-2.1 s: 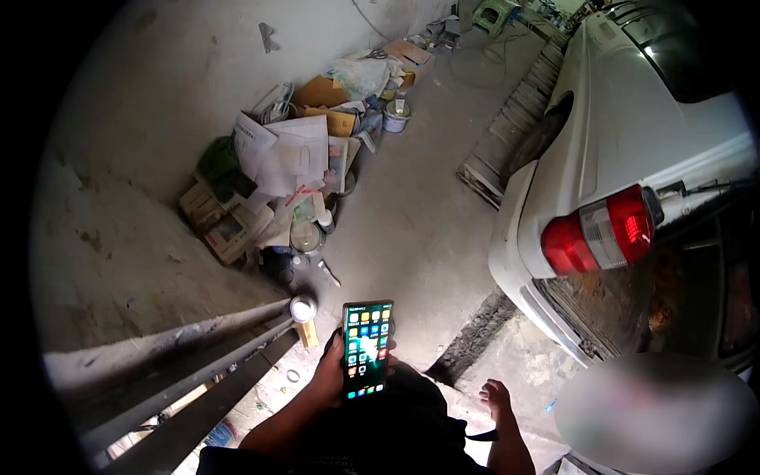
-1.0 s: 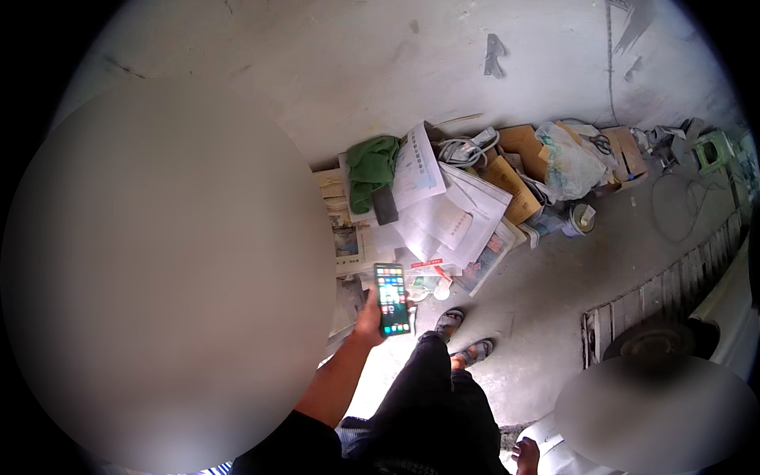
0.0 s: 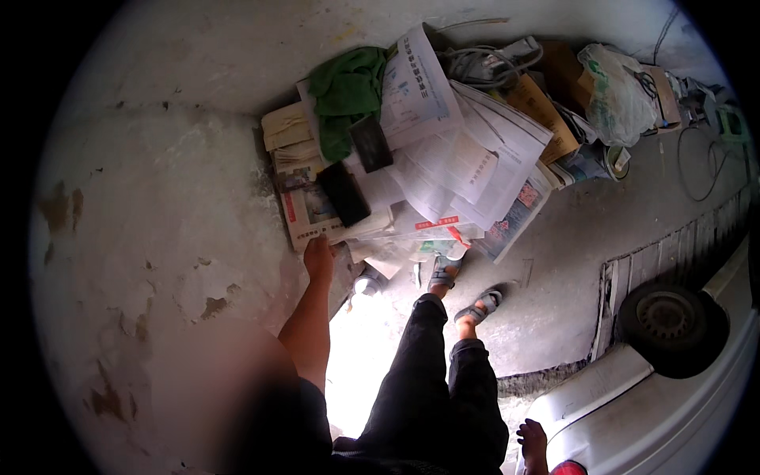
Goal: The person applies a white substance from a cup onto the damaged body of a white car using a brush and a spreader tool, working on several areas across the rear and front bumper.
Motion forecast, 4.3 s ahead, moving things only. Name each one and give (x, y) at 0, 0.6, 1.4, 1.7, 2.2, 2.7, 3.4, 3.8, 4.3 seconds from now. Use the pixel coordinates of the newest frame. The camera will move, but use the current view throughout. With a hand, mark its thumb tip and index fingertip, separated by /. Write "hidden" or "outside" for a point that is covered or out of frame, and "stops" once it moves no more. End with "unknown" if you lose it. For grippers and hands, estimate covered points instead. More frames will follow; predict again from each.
small paint brush: (417, 273) (417, 273) (414, 269) (434, 294) (537, 333) (565, 407) (533, 440) (539, 417) (558, 412)
clear plastic cup of white paint: (365, 286) (365, 286) (359, 304) (366, 313) (446, 319) (533, 304) (602, 335) (628, 346) (639, 304)
left hand: (320, 235)/(327, 241) (359, 341)/(360, 342) (360, 312)/(362, 313) (362, 327)/(362, 324) (447, 334)/(445, 317) (544, 332)/(545, 325) (614, 377)/(612, 370) (628, 385)/(623, 381) (644, 341)/(638, 334)
right hand: (523, 428)/(525, 421) (484, 339)/(486, 337) (415, 280)/(421, 279) (433, 310)/(440, 310) (517, 343)/(515, 342) (540, 407)/(536, 405) (515, 434)/(513, 429) (532, 406)/(532, 402) (558, 399)/(555, 396)

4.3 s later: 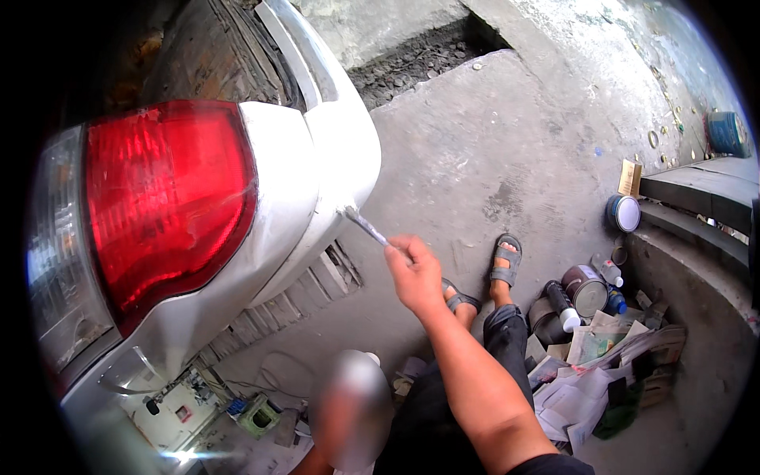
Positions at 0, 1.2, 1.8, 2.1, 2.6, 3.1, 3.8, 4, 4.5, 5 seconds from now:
small paint brush: (370, 229) (367, 237) (393, 243) (443, 314) (420, 338) (425, 325) (466, 319) (468, 323) (453, 277) (384, 251)
clear plastic cup of white paint: (360, 376) (355, 380) (349, 365) (364, 319) (411, 303) (413, 299) (413, 286) (404, 283) (373, 302) (338, 358)
left hand: (347, 394)/(350, 380) (346, 394)/(348, 381) (338, 383)/(338, 367) (349, 340)/(354, 343) (394, 324)/(389, 333) (395, 322)/(390, 329) (391, 308)/(394, 302) (386, 306)/(386, 295) (357, 328)/(360, 315) (329, 376)/(333, 376)
right hand: (390, 249)/(393, 241) (385, 250)/(385, 244) (417, 256)/(420, 247) (468, 337)/(470, 321) (433, 357)/(431, 343) (439, 336)/(440, 325) (492, 325)/(489, 316) (494, 326)/(492, 314) (495, 275)/(492, 267) (401, 258)/(397, 249)

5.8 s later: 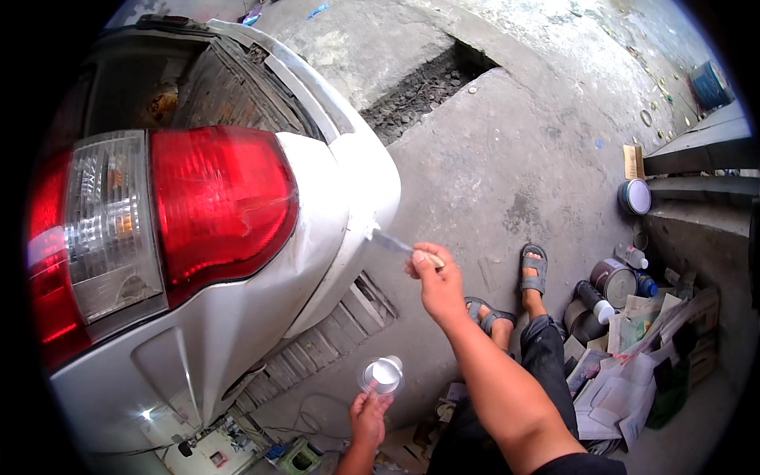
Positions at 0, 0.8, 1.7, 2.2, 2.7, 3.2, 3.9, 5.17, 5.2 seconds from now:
small paint brush: (403, 247) (401, 249) (403, 205) (413, 267) (551, 246) (615, 294) hidden (564, 296) (565, 294)
clear plastic cup of white paint: (381, 378) (382, 375) (389, 376) (393, 375) (384, 371) (365, 396) (385, 424) (354, 416) (353, 423)
left hand: (372, 393)/(374, 397) (374, 391)/(377, 394) (379, 395)/(382, 386) (383, 394)/(385, 396) (369, 397)/(372, 398) (353, 413)/(360, 411) (397, 453)/(397, 438) (358, 437)/(355, 425) (360, 443)/(357, 430)
right hand: (418, 255)/(415, 249) (414, 254)/(412, 249) (416, 216)/(416, 210) (427, 266)/(427, 259) (573, 248)/(567, 249) (641, 303)/(635, 298) (597, 331)/(573, 326) (565, 329)/(557, 301) (566, 328)/(559, 300)

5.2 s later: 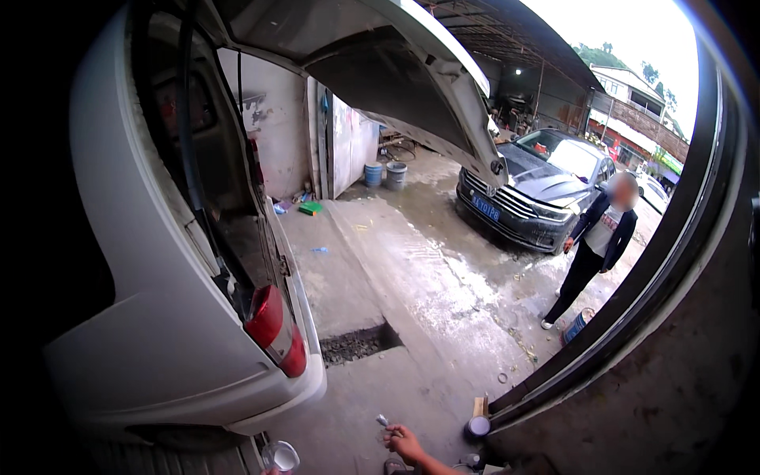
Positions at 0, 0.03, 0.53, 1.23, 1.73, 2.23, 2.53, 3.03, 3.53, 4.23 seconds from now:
small paint brush: (388, 426) (389, 426) (376, 427) (266, 457) (204, 472) (156, 470) (146, 474) (122, 473) hidden hidden
clear plastic cup of white paint: (280, 457) (280, 458) outside outside outside hidden hidden hidden hidden hidden
left hand: (276, 470)/(277, 464) (278, 471)/(279, 465) outside outside unknown
right hand: (389, 439)/(386, 429) (390, 439)/(387, 429) (382, 440)/(377, 430) (280, 466)/(271, 459) outside/(208, 472) outside/(158, 472) outside/(147, 474) (123, 474)/(122, 470) unknown

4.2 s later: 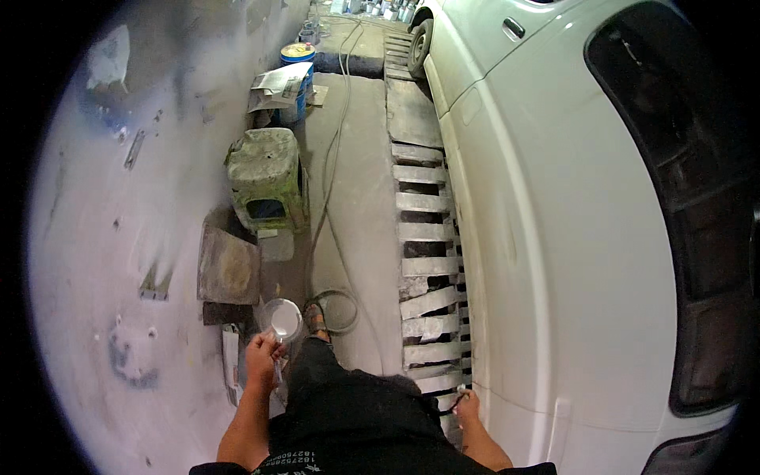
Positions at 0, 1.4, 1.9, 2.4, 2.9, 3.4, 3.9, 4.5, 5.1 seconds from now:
small paint brush: (462, 392) (439, 146) (412, 95) (416, 50) (403, 44) hidden hidden hidden hidden
clear plastic cup of white paint: (280, 321) (316, 76) (316, 42) (328, 25) (327, 11) outside outside outside outside
left hand: (269, 337)/(275, 336) (308, 79)/(310, 81) (309, 44)/(309, 45) (323, 26)/(323, 27) (322, 12)/(322, 13) outside outside outside outside
right hand: (458, 398)/(459, 393) (437, 150)/(437, 148) (412, 96)/(413, 97) (414, 52)/(415, 51) (402, 44)/(403, 45) (392, 22)/(392, 24) (396, 2)/(396, 3) (392, 19)/(394, 22) (383, 9)/(384, 11)

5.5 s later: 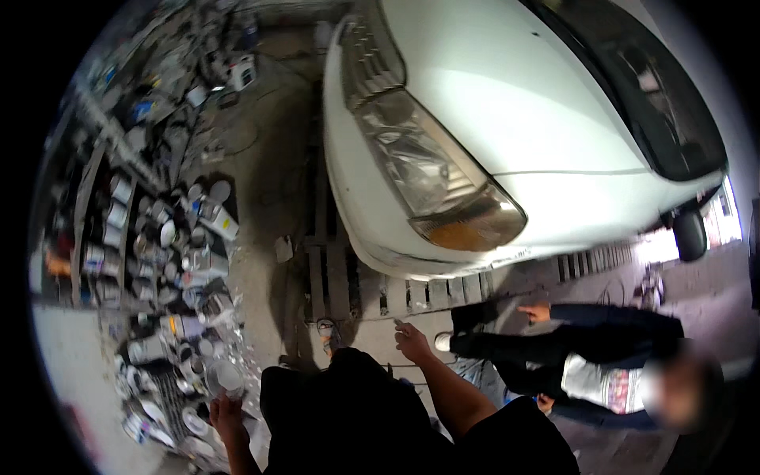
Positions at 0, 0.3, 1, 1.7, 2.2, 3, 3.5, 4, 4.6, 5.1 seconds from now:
small paint brush: (401, 325) (391, 341) (348, 372) (362, 373) (361, 374) (455, 299) (469, 282) (479, 283) (391, 326) (376, 341)
clear plastic cup of white paint: (224, 380) (215, 321) (247, 312) (243, 319) (233, 314) hidden hidden hidden hidden hidden
left hand: (223, 396)/(228, 397) (204, 336)/(207, 334) (231, 312)/(227, 315) (226, 320)/(229, 321) (218, 318)/(220, 321) (247, 361)/(246, 358) (267, 355)/(256, 355) (270, 357)/(268, 357) (250, 352)/(241, 353) (234, 328)/(231, 331)
right hand: (397, 336)/(398, 330) (382, 351)/(386, 345) (337, 382)/(341, 376) (357, 378)/(358, 373) (358, 377)/(357, 372) (444, 286)/(450, 291) (452, 269)/(462, 273) (461, 269)/(470, 275) (383, 312)/(386, 315) (359, 341)/(364, 339)

